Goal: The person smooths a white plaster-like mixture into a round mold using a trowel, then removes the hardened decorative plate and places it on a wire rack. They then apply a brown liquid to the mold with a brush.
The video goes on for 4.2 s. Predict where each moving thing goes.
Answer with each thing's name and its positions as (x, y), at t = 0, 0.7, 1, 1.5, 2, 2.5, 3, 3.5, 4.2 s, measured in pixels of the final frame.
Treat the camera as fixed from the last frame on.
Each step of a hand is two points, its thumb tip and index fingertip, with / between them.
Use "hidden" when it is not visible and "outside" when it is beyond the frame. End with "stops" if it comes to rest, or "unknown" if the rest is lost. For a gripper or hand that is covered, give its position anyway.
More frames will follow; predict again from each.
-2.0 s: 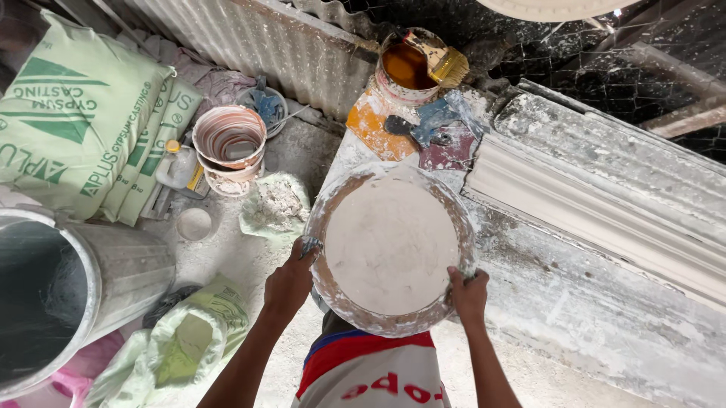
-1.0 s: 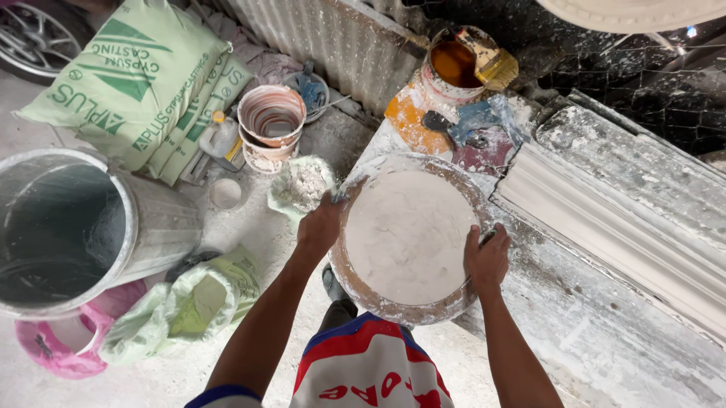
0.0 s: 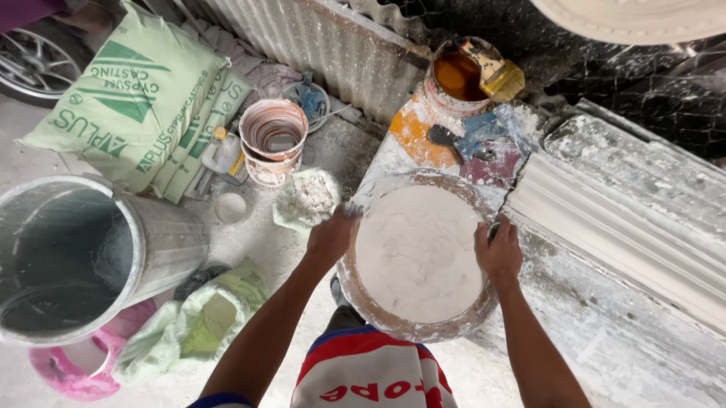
metal putty knife: (351, 211) (351, 229) (353, 230) (362, 220) (361, 217) (368, 216) (352, 237) (351, 230) (372, 208)
left hand: (348, 229)/(358, 219) (345, 257)/(357, 244) (347, 253)/(359, 241) (355, 241)/(365, 231) (359, 228)/(368, 220) (360, 230)/(371, 223) (347, 252)/(358, 242) (350, 244)/(359, 234) (358, 225)/(374, 217)
right hand: (483, 226)/(503, 217) (402, 241)/(416, 216) (402, 240)/(415, 214) (401, 242)/(412, 216) (400, 242)/(409, 216) stops

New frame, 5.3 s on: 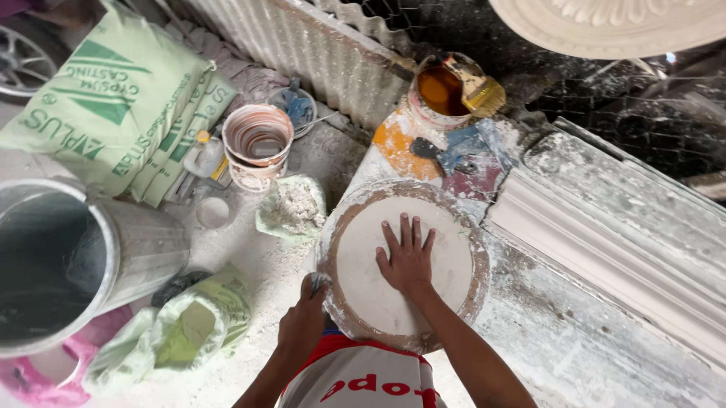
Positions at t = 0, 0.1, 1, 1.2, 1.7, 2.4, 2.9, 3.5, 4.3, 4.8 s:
metal putty knife: (318, 283) (324, 254) (319, 272) (322, 245) (311, 298) (307, 270) (301, 284) (315, 255) (308, 266) (319, 234)
left hand: (315, 309)/(328, 281) (324, 281)/(333, 256) (316, 290)/(328, 269) (321, 272)/(330, 250) (316, 309)/(314, 302) (308, 285)/(308, 283) (301, 291)/(300, 290) (312, 265)/(308, 270) (305, 274)/(304, 276) (319, 242)/(314, 248)

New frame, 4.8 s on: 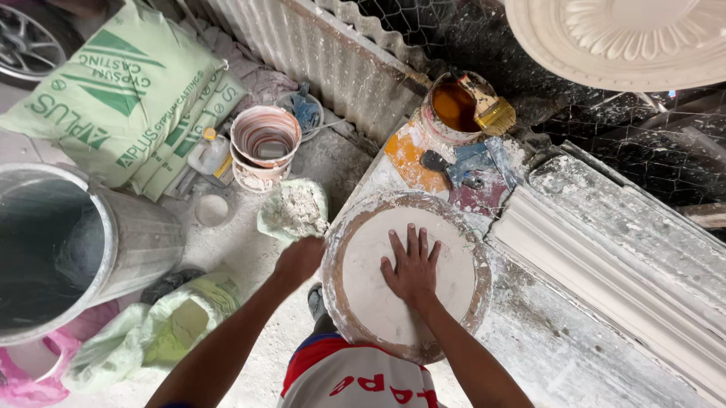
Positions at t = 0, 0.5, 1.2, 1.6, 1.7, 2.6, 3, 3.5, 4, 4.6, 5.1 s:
metal putty knife: (326, 238) (350, 209) (359, 224) (347, 224) (365, 211) (390, 194) (404, 192) (337, 244) (465, 335) (488, 329) (502, 327)
left hand: (326, 246)/(319, 252) (340, 217)/(336, 218) (348, 232)/(356, 225) (340, 234)/(347, 233) (352, 217)/(361, 211) (376, 208)/(385, 205) (390, 200)/(400, 196) (341, 256)/(334, 237) (479, 341)/(480, 339) (425, 267)/(423, 240) (426, 267)/(424, 239)
right hand: (385, 260)/(394, 232) (384, 262)/(392, 233) (383, 265)/(390, 236) (382, 266)/(390, 237) (383, 266)/(391, 237) (381, 266)/(387, 238) (382, 266)/(387, 237) (420, 287)/(430, 263) (464, 366)/(471, 339) (487, 351)/(488, 335) (508, 349)/(506, 335)

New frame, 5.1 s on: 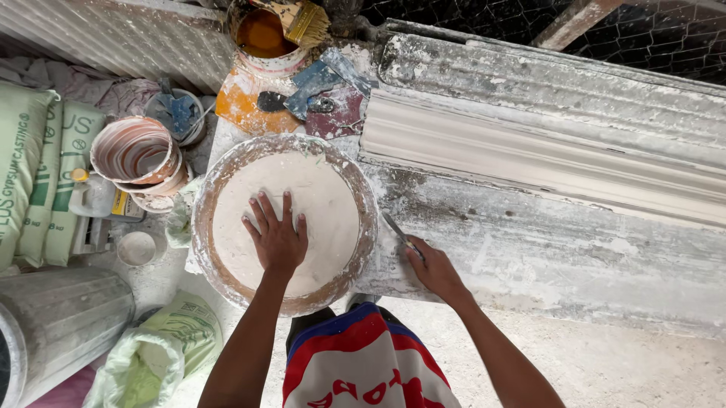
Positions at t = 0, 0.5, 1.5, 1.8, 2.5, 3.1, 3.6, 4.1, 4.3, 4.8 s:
metal putty knife: (402, 235) (413, 233) (407, 235) (396, 203) (368, 165) (334, 133) (279, 132) (220, 174) (226, 148) (173, 206)
left hand: (301, 219)/(286, 194) (303, 220)/(291, 193) (307, 229)/(307, 201) (308, 230)/(308, 202) (310, 230)/(310, 202) (310, 228)/(309, 200) (308, 231)/(307, 202) (301, 232)/(301, 204) (279, 214)/(275, 192) (172, 208)/(168, 206)
right hand: (410, 251)/(411, 239) (423, 253)/(422, 238) (417, 252)/(415, 238) (410, 218)/(407, 207) (386, 176)/(383, 167) (346, 135)/(337, 128) (290, 135)/(284, 131) (232, 175)/(224, 172) (250, 166)/(245, 147) (277, 248)/(285, 220)

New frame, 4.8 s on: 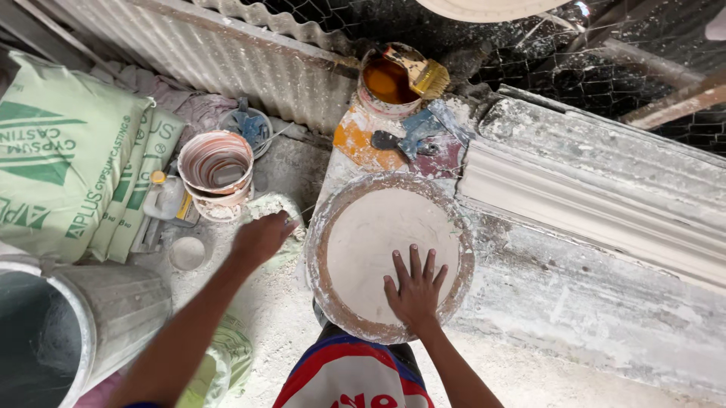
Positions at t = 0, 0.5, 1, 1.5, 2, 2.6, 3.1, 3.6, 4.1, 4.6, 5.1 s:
metal putty knife: (290, 222) (325, 183) (282, 297) (275, 301) (301, 333) (285, 314) (300, 273) (301, 343) (321, 313) (313, 317) (302, 294)
left hand: (292, 224)/(283, 221) (318, 193)/(303, 190) (264, 306)/(272, 291) (262, 307)/(270, 295) (303, 358)/(292, 336) (291, 323)/(282, 308) (299, 282)/(294, 271) (310, 360)/(294, 339) (328, 327)/(312, 312) (318, 334)/(305, 318) (309, 306)/(296, 288)
right hand: (388, 279)/(397, 253) (388, 282)/(393, 257) (387, 281)/(392, 256) (388, 281)/(392, 256) (361, 260)/(366, 233) (360, 258)/(362, 230) (360, 259)/(363, 231) (357, 253)/(364, 224) (359, 257)/(365, 228) stops

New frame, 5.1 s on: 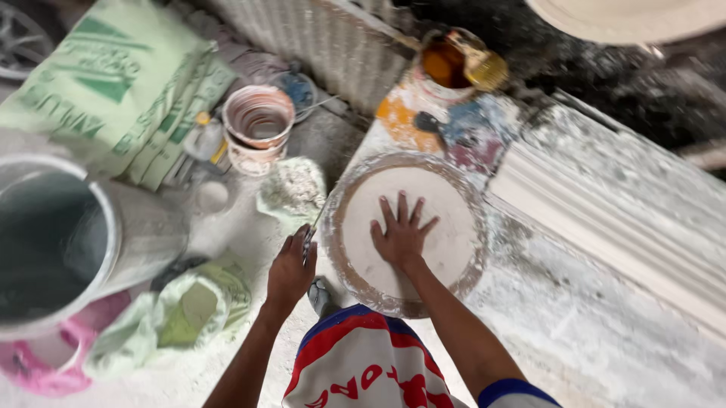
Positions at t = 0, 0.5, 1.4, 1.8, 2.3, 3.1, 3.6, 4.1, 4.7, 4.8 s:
metal putty knife: (311, 235) (464, 289) (409, 241) (415, 244) (417, 242) (415, 241) (411, 238) (412, 239) stops
left hand: (314, 247)/(307, 228) (418, 321)/(427, 292) (407, 250)/(408, 253) (415, 255)/(413, 258) (418, 253)/(416, 258) (416, 252)/(414, 258) (414, 249)/(411, 256) (415, 250)/(412, 255) (419, 252)/(415, 256) (422, 251)/(416, 253)
right hand: (376, 226)/(385, 200) (459, 293)/(449, 282) (473, 247)/(487, 240) (475, 246)/(483, 237) (472, 245)/(470, 240) (468, 240)/(474, 240) (465, 241)/(476, 234) (494, 269)/(501, 267) (456, 255)/(461, 246) (443, 264)/(454, 250)

